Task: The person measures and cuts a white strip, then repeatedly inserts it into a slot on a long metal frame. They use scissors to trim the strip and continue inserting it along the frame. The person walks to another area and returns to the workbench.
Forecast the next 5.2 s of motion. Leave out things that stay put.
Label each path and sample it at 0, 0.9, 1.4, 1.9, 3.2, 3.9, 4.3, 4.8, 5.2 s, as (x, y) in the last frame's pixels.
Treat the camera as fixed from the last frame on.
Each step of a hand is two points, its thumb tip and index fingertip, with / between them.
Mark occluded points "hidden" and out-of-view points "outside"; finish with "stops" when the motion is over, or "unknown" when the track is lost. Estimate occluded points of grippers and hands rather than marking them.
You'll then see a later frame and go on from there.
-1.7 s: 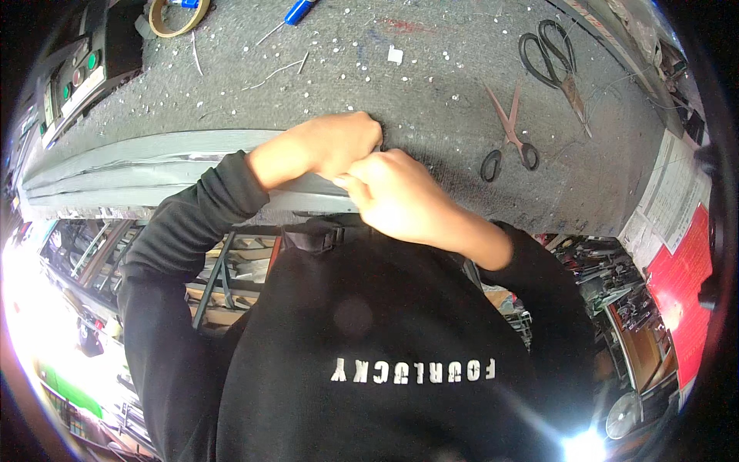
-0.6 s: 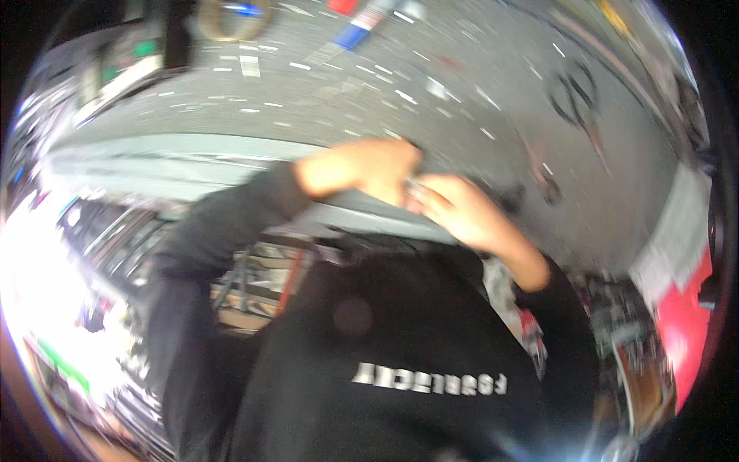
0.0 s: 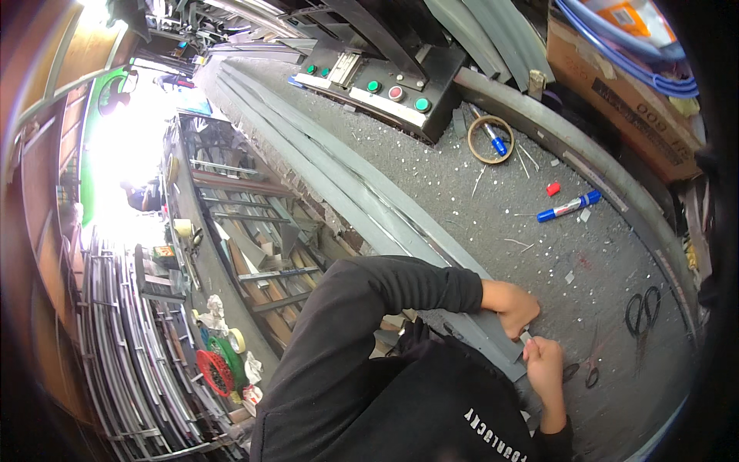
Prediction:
thin white strip: (525, 337) (549, 312) (520, 342) hidden hidden (520, 336) stops
long grey slotted profile: (375, 185) (354, 143) (336, 148) (341, 159) (334, 152) (341, 161) (358, 173) (402, 209) (411, 217)
left hand: (512, 337)/(510, 322) (542, 304)/(545, 281) (521, 329)/(524, 307) (512, 334)/(517, 317) (510, 336)/(512, 322) (511, 334)/(515, 318) (507, 337)/(507, 323) stops
right hand: (529, 343)/(528, 361) (551, 320)/(543, 332) (524, 340)/(513, 359) (515, 338)/(510, 352) (524, 333)/(518, 342) (516, 334)/(514, 353) (519, 336)/(518, 353) (516, 337)/(512, 356) (514, 343)/(513, 360)

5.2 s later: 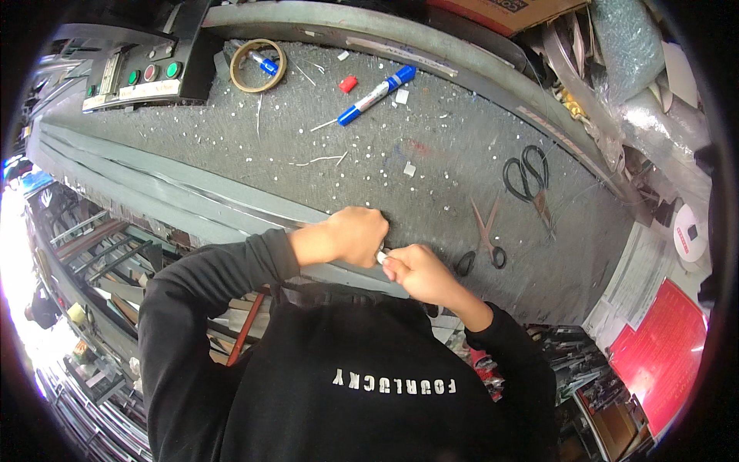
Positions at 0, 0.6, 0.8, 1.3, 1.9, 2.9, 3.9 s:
thin white strip: (382, 256) (395, 264) (391, 235) (387, 220) (378, 228) (379, 240) (376, 255)
long grey slotted profile: (214, 187) (207, 181) (200, 172) (216, 174) (240, 176) (259, 186) (252, 197)
left hand: (369, 256)/(362, 241) (374, 236)/(378, 219) (383, 223)/(383, 203) (411, 203)/(376, 196) (398, 200)/(374, 201) (399, 210)/(369, 215) (378, 230)/(369, 227)
right hand: (384, 262)/(393, 278) (403, 271)/(401, 281) (395, 242)/(403, 243) (395, 228)/(395, 227) (389, 237)/(391, 238) (385, 246)/(394, 248) (381, 260)/(389, 266)

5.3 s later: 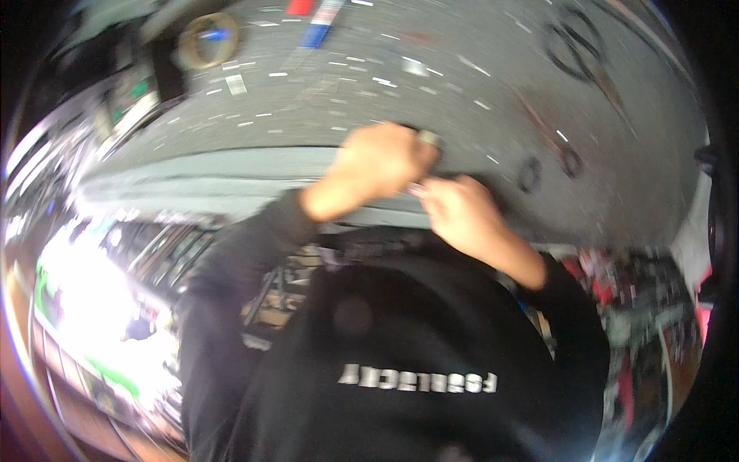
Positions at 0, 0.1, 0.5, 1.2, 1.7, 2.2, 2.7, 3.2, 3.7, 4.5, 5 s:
small rusty scissors with black handles: (546, 139) (546, 139) (546, 139) (546, 139) (546, 139) (546, 139) (546, 139) (546, 139) (546, 139) (546, 139) (553, 170)
thin white strip: (416, 187) (411, 196) (406, 200) (409, 227) (405, 239) (414, 260) (407, 281) (407, 288) (429, 264) (465, 221) (465, 221)
long grey slotted profile: (237, 163) (228, 165) (195, 170) (194, 177) (188, 185) (181, 197) (180, 207) (180, 203) (186, 204) (216, 159) (202, 167)
left hand: (426, 157)/(402, 162) (430, 156)/(410, 162) (442, 143)/(417, 161) (446, 165)/(417, 182) (450, 194)/(419, 204) (426, 274)/(405, 246) (430, 279)/(405, 257) (432, 272)/(415, 255) (434, 274)/(421, 254) (415, 159)/(416, 100) (392, 148)/(384, 111)
right hand: (422, 196)/(433, 203) (426, 196)/(437, 206) (426, 191)/(439, 204) (425, 226)/(433, 231) (426, 243)/(433, 240) (441, 256)/(449, 263) (431, 265)/(441, 273) (433, 266)/(444, 279) (434, 262)/(442, 273) (519, 156)/(571, 148) (547, 191)/(564, 178)

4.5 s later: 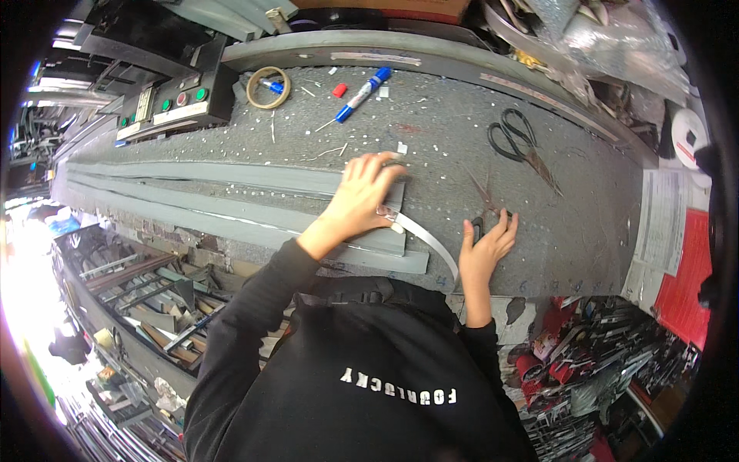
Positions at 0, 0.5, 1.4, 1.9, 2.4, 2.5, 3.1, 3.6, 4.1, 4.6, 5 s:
small rusty scissors with black handles: (487, 204) (495, 232) (405, 264) (464, 287) (141, 203) (115, 205) (71, 171) (74, 154) stops
long grey slotted profile: (242, 176) (227, 178) (205, 193) (170, 88) (170, 88) (170, 88) (170, 88) (170, 88) (170, 88) (170, 88) (73, 168)
left hand: (390, 217)/(399, 170) (376, 204)/(374, 177) (382, 234)/(377, 198) (377, 242)/(371, 196) (92, 277)/(95, 266) (88, 290)/(90, 278) (67, 272)/(70, 263) (51, 232)/(54, 225) (56, 207)/(59, 202) (56, 193)/(60, 190) (57, 191)/(61, 188)
right hand: (468, 220)/(508, 209) (492, 249)/(506, 237) (388, 258)/(405, 277) (469, 284)/(447, 261) (147, 205)/(155, 203) (122, 211)/(126, 205) (75, 177)/(74, 170) (77, 159)/(75, 150) stops

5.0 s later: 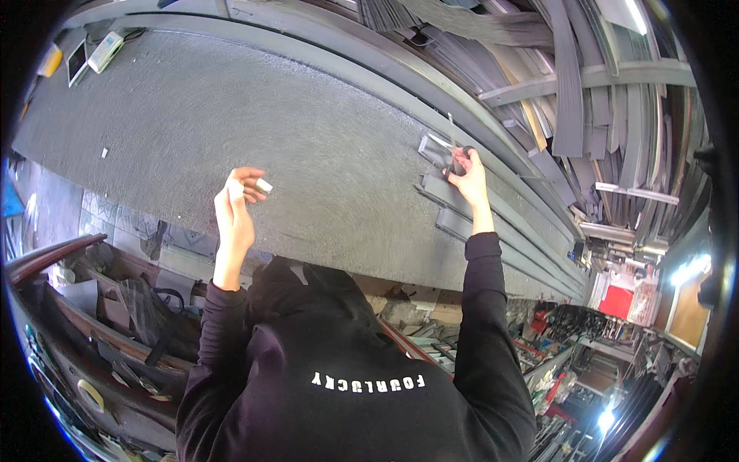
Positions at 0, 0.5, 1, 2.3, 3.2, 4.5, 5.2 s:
small rusty scissors with black handles: (455, 152) (451, 141) (447, 146) (534, 361) (569, 329) (605, 309) hidden
long grey slotted profile: (508, 217) (507, 216) (507, 199) (566, 269) (566, 269) hidden hidden
left hand: (237, 178)/(262, 173) (377, 168)/(382, 170) (417, 151)/(411, 134) (531, 295)/(530, 291) (552, 326)/(549, 328) (598, 312)/(595, 319) (572, 317)/(573, 316)
right hand: (441, 172)/(458, 154) (435, 159)/(451, 150) (431, 164)/(445, 148) (506, 356)/(497, 348) (551, 330)/(550, 327) (585, 342)/(590, 334) (577, 321)/(576, 321)

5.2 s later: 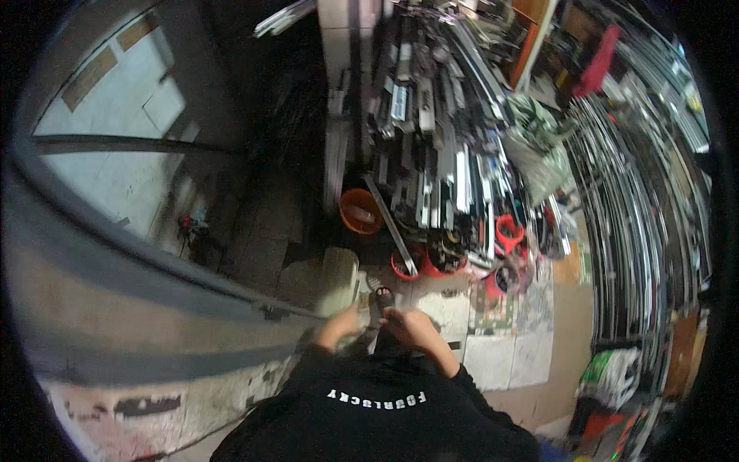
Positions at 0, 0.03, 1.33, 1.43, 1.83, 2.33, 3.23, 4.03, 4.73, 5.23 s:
left hand: (376, 318)/(375, 297) (369, 320)/(366, 298) (339, 245)/(334, 243) (322, 238)/(319, 237) (240, 204)/(241, 207) (262, 268)/(257, 278) (292, 162)/(304, 182) (193, 192)/(176, 211) (295, 178)/(301, 189) (202, 226)/(207, 226)
right hand: (388, 327)/(389, 313) (391, 322)/(390, 298) (391, 229)/(390, 230) (378, 223)/(378, 222) (285, 179)/(288, 167) (247, 159)/(250, 157) (213, 227)/(207, 239) (209, 233)/(209, 241) (256, 160)/(256, 163) (232, 175)/(237, 177)

